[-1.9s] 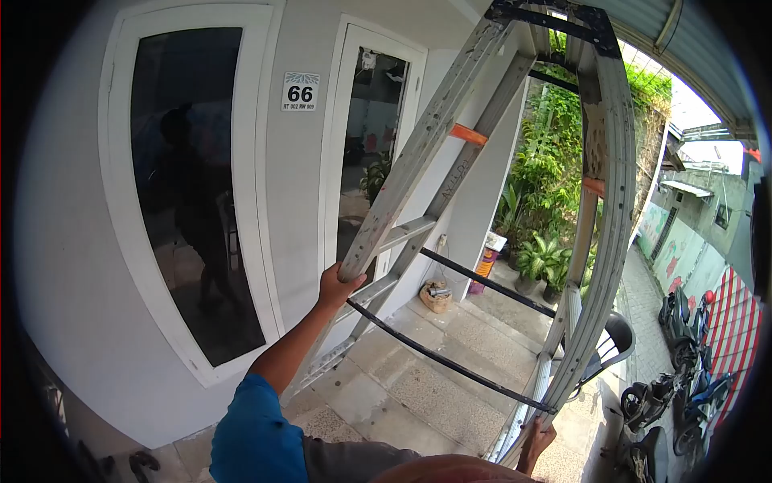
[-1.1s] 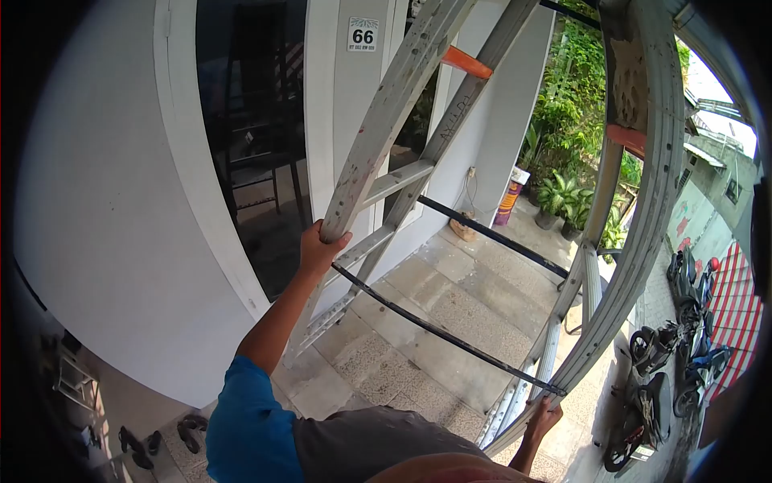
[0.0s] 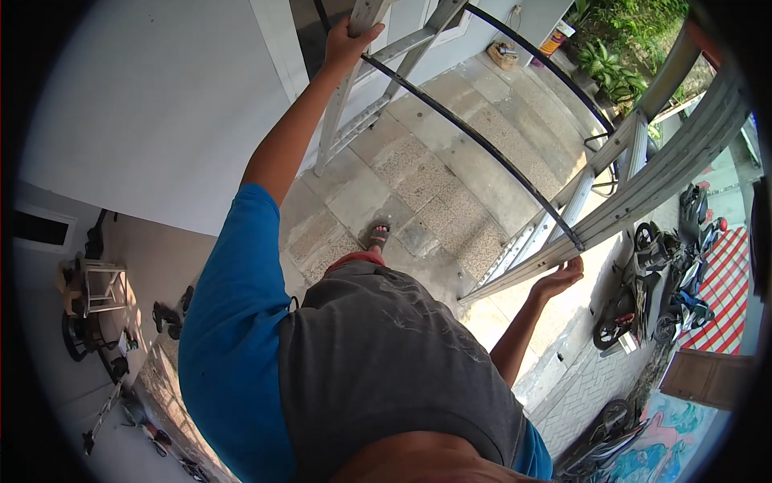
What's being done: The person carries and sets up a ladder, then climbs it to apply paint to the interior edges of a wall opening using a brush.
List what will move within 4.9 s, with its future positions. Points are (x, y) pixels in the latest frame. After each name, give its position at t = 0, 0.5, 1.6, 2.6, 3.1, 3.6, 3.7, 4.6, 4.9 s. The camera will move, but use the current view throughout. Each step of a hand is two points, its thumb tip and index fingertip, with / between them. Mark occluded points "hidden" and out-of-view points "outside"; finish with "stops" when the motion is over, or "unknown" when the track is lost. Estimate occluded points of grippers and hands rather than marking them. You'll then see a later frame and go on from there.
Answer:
aluminium folding ladder: (495, 133) (481, 160) (527, 200) (539, 215) (555, 228) (651, 16) stops
left hand: (383, 30)/(368, 24) (380, 32)/(367, 24) (611, 212)/(600, 167) (593, 202)/(568, 154) (584, 200)/(571, 189) (574, 202)/(563, 201) (570, 202)/(557, 204) (566, 203)/(551, 185) (569, 211)/(553, 205)
right hand: (582, 277)/(578, 253) (551, 271)/(528, 264) (510, 384)/(515, 376) (654, 472)/(658, 475) (706, 382)/(703, 388) (718, 344)/(716, 352) (718, 341)/(716, 348) (665, 222)/(663, 221) (661, 159)/(656, 145)

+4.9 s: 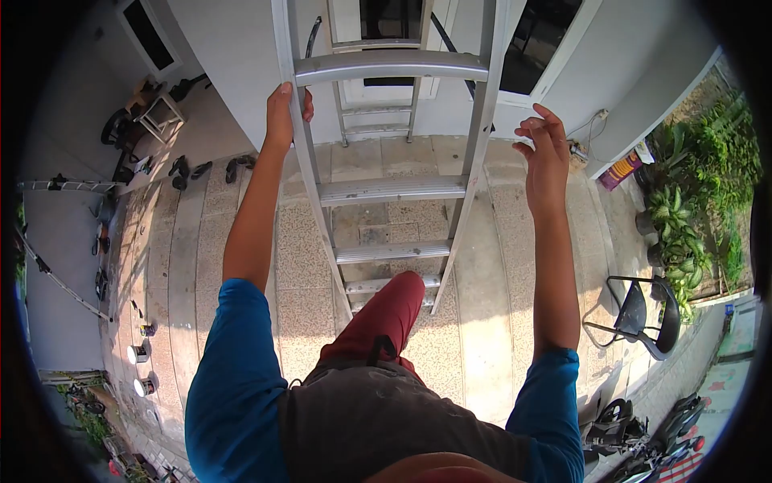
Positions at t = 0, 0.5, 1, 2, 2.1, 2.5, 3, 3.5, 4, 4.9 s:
left hand: (285, 82)/(303, 95) (280, 90)/(303, 97) (286, 102)/(308, 118) (289, 94)/(297, 99) (291, 92)/(299, 99) (290, 97)/(293, 105) (289, 94)/(293, 105) (291, 94)/(299, 106) (315, 126)/(304, 116) outside
right hand: (533, 122)/(533, 108) (478, 42)/(480, 43) (480, 53)/(478, 57) unknown

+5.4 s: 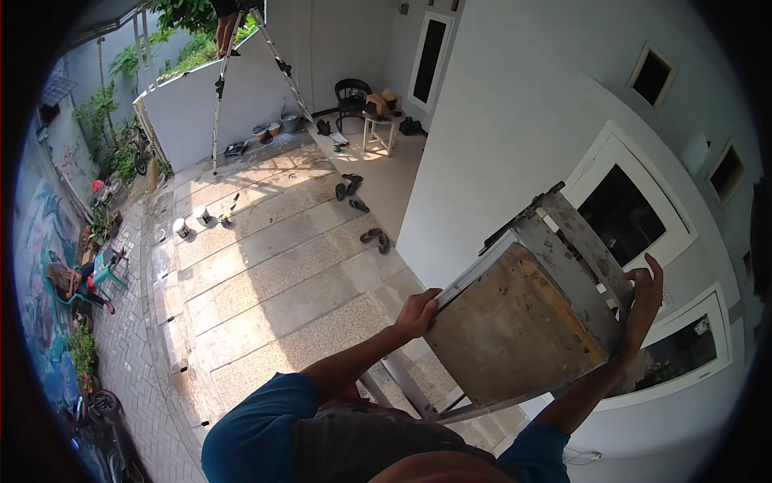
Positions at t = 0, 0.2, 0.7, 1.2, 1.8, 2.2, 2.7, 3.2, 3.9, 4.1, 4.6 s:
left hand: (435, 299)/(442, 293) (435, 299)/(441, 293) (435, 302)/(441, 292) (436, 315)/(440, 299) (439, 320)/(442, 300) (474, 238)/(475, 241) (523, 219)/(516, 233) (530, 232)/(517, 234) (539, 231)/(522, 222) (538, 229)/(524, 219) (531, 224)/(525, 225)
right hand: (641, 271)/(639, 260) (630, 271)/(635, 256) (628, 256)/(633, 250) (617, 269)/(620, 275) (619, 267)/(621, 280) (617, 270)/(620, 282) (617, 270)/(620, 280) (617, 268)/(620, 278) (620, 262)/(621, 265) (617, 265)/(613, 268) (617, 264)/(612, 267)

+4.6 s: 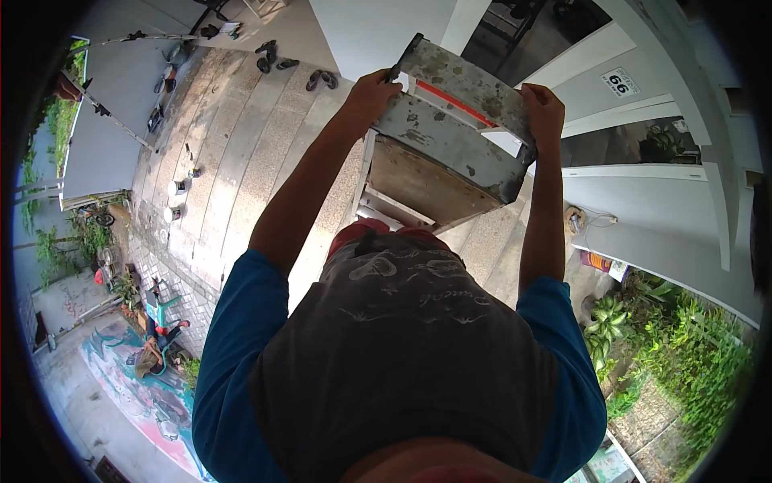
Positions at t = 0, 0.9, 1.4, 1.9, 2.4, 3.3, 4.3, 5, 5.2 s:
left hand: (401, 87)/(401, 82) (399, 87)/(399, 78) (399, 97)/(397, 82) (398, 103)/(396, 84) (396, 105)/(393, 85) (408, 78)/(392, 87) (408, 79)/(392, 89) (447, 58)/(442, 28) (468, 63)/(459, 54)
right hand: (524, 87)/(523, 87) (526, 88)/(522, 89) (524, 93)/(523, 93) (523, 94)/(522, 95) (522, 93)/(521, 95) (522, 96)/(521, 97) (521, 96)/(523, 96) (641, 10)/outside unknown

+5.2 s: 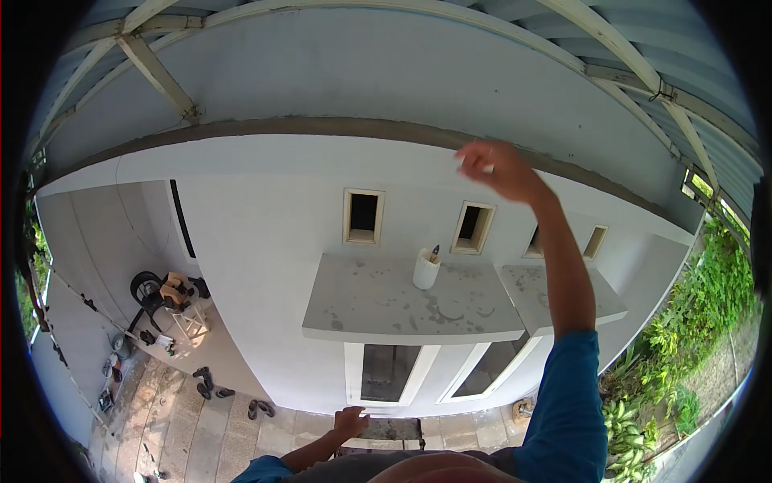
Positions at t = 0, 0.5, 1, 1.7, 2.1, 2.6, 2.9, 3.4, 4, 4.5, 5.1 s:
left hand: (369, 416)/(363, 410) (372, 416)/(360, 418) (369, 414)/(359, 416) (355, 414)/(351, 409) (358, 428)/(350, 416) (363, 436)/(357, 415) (341, 225)/(324, 170) (333, 33)/(300, 16) (340, 403)/(340, 398) (348, 430)/(337, 427) (347, 428)/(338, 427)
right hand: (461, 172)/(461, 163) (449, 45)/(452, 39) (435, 43)/(458, 34) (391, 412)/(398, 395) (400, 415)/(404, 418) stops

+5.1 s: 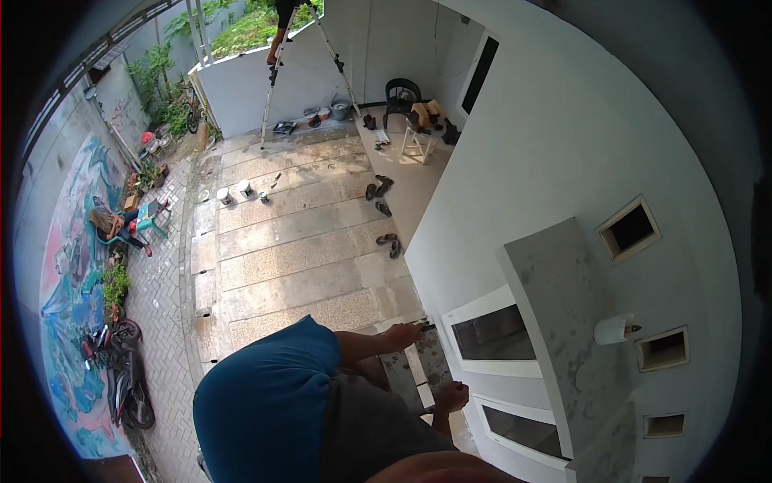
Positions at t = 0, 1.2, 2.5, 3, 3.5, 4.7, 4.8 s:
white plastic paint cup: (612, 330) (612, 330) (612, 330) (606, 330) (586, 308) (580, 304) (580, 304)
paintbrush with dark blue handle: (633, 328) (633, 328) (633, 328) (626, 332) (602, 318) (614, 297) (615, 299)
left hand: (424, 338)/(420, 329) (425, 337)/(424, 327) (423, 338)/(421, 327) (472, 317)/(480, 315) (557, 324)/(579, 301) (565, 325)/(577, 293) (565, 325)/(577, 294)
right hand: (460, 383)/(457, 386) (461, 383)/(458, 387) (601, 333)/(623, 347) (596, 328)/(612, 339) (566, 306)/(587, 325) (612, 296)/(614, 294) (611, 299)/(613, 296)

